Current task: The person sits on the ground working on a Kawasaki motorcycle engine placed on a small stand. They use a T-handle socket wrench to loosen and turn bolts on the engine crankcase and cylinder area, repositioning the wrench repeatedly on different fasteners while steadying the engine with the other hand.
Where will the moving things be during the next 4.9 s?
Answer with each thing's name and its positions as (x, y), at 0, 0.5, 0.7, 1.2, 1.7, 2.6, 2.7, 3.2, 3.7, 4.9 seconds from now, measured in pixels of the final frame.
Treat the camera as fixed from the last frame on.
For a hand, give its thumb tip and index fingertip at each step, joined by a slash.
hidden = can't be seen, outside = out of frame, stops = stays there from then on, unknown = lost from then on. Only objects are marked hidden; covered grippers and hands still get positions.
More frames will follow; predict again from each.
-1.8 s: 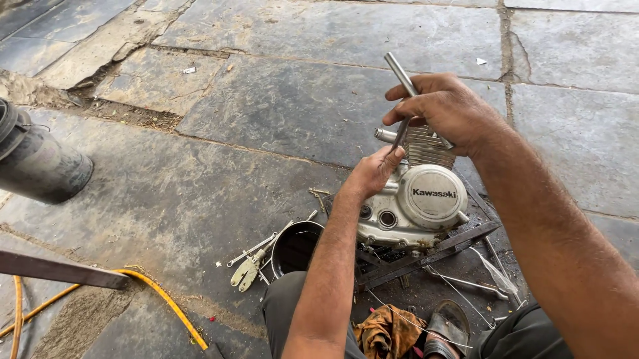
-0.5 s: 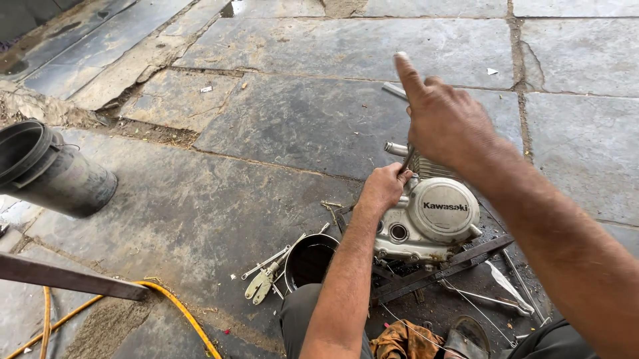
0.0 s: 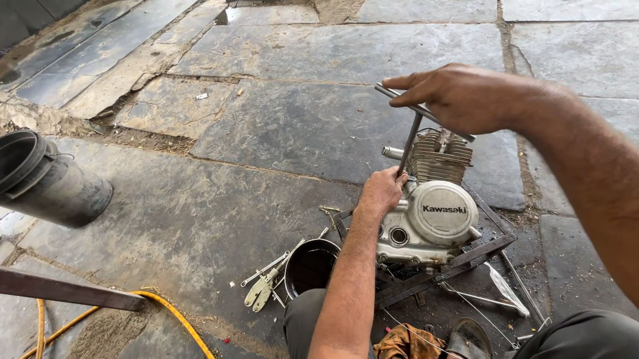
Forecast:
metal T-handle socket wrench: (415, 125) (415, 136) (414, 127) (432, 133) (415, 132) (409, 128) (413, 133) (423, 135) (408, 132) (409, 131)
right hand: (427, 103)/(391, 105) (425, 111)/(422, 103) (419, 107)/(407, 93) (435, 96)/(418, 89) (420, 107)/(408, 108) (425, 113)/(413, 97) (414, 120)/(444, 117) (424, 101)/(429, 84) (426, 126)/(425, 99) (411, 129)/(432, 115)

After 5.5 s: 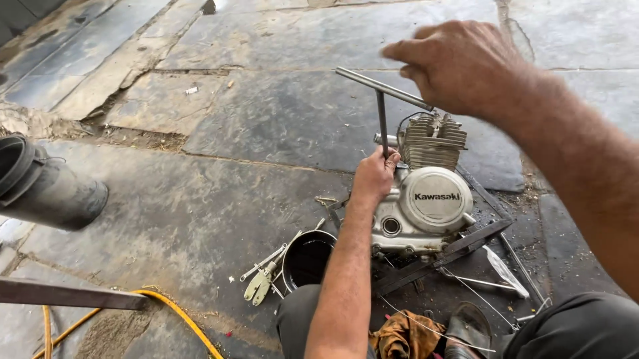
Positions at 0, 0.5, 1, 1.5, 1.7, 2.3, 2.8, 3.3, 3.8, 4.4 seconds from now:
metal T-handle socket wrench: (381, 108) (401, 112) (404, 107) (418, 111) (412, 109) (419, 111) (399, 113) (405, 126) (410, 122) (404, 117)
left hand: (399, 152)/(395, 155) (402, 157)/(400, 160) (406, 157)/(404, 155) (408, 157)/(406, 155) (406, 159)/(405, 158) (407, 160)/(405, 159) (404, 157)/(400, 159) (406, 160)/(401, 159) (405, 161)/(401, 167) (402, 160)/(402, 167)
right hand: (404, 71)/(391, 59) (402, 83)/(433, 82) (394, 86)/(380, 66) (439, 86)/(414, 80) (449, 80)/(410, 76) (424, 98)/(403, 77) (433, 106)/(383, 95) (381, 110)/(380, 79) (356, 57)/(365, 36) (403, 94)/(393, 92)

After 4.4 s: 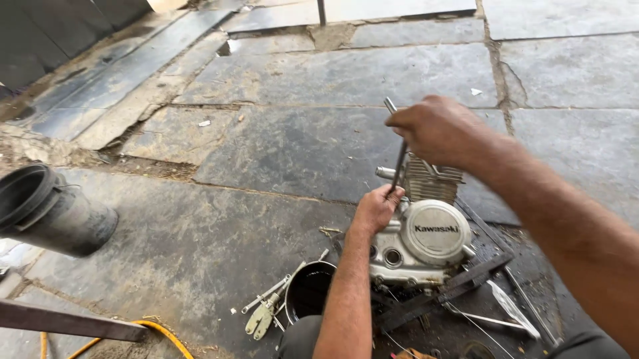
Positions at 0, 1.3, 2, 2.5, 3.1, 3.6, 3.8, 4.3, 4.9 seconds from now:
metal T-handle socket wrench: (403, 150) (404, 159) (403, 155) (405, 154) (399, 157) (402, 150) (401, 155) (399, 153) (401, 171)
right hand: (402, 130)/(394, 127) (414, 165)/(401, 141) (399, 137)/(395, 109) (403, 147)/(432, 151) (397, 149)/(434, 150) (413, 132)/(404, 119) (400, 158)/(414, 144) (418, 147)/(429, 132) (408, 139)/(406, 140)

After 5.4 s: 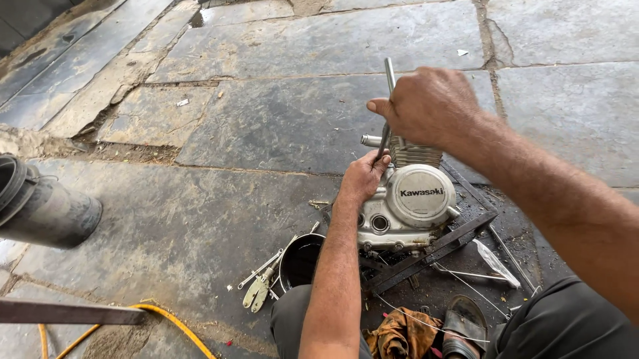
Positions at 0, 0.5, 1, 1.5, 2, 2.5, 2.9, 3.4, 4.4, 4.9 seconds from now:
metal T-handle socket wrench: (386, 128) (389, 122) (385, 129) (383, 119) (385, 127) (385, 128) (383, 125) (383, 126) (370, 148) (382, 143)
right hand: (384, 118)/(426, 126) (401, 111)/(420, 96) (381, 99)/(383, 100) (389, 111)/(426, 113) (381, 119)/(370, 106) (381, 119)/(364, 72) (372, 114)/(376, 82) (373, 94)/(372, 84) (369, 103)/(386, 119) (372, 110)/(390, 111)

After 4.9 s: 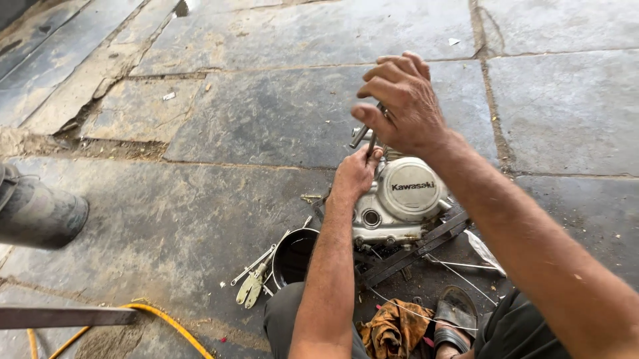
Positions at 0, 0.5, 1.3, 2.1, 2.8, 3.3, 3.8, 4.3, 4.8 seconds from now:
metal T-handle socket wrench: (373, 135) (373, 127) (475, 82) (419, 120) (386, 136) (404, 136) (386, 112) (384, 115) (392, 109)
left hand: (381, 151)/(379, 150) (380, 150)/(376, 153) (396, 170)/(405, 163) (394, 167)/(388, 167) (391, 166)/(394, 164) (408, 163)/(399, 166) (402, 154)/(391, 155) (398, 154)/(389, 156) (395, 161)/(397, 157)
right hand: (361, 102)/(381, 103) (375, 108)/(362, 100) (472, 48)/(454, 46) (428, 84)/(406, 80) (404, 127)/(380, 130) (404, 97)/(410, 52) (391, 113)/(366, 102) (398, 100)/(397, 41) (397, 99)/(400, 94)

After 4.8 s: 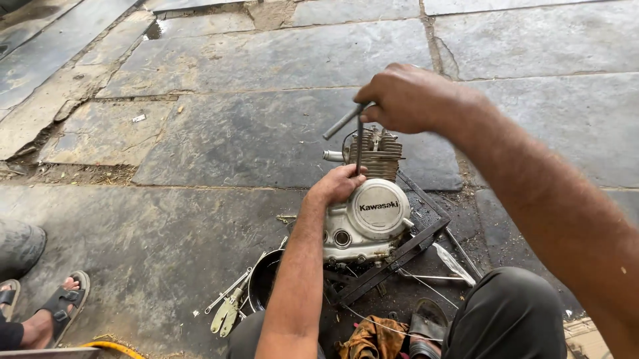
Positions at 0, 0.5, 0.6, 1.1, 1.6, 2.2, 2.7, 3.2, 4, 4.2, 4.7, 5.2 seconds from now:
metal T-handle socket wrench: (360, 128) (362, 133) (357, 132) (379, 129) (371, 140) (382, 129) (375, 121) (371, 120) (367, 122) (367, 121) (362, 124) (371, 119)
left hand: (364, 177)/(366, 172) (382, 156)/(380, 155) (379, 151)/(375, 146) (390, 144)/(387, 136) (387, 145)/(382, 140) (386, 142)/(384, 140) (380, 142)/(379, 143) (379, 140)/(378, 139) (378, 142)/(377, 136) (376, 144)/(373, 139) stops
right hand: (363, 120)/(366, 115) (367, 125)/(358, 100) (377, 118)/(391, 108) (382, 123)/(406, 114) (363, 114)/(370, 79) (386, 106)/(387, 87) (382, 99)/(362, 90) (381, 116)/(355, 90) (368, 107)/(351, 84) (357, 103)/(374, 93) (396, 120)/(393, 101) (373, 92)/(355, 79)

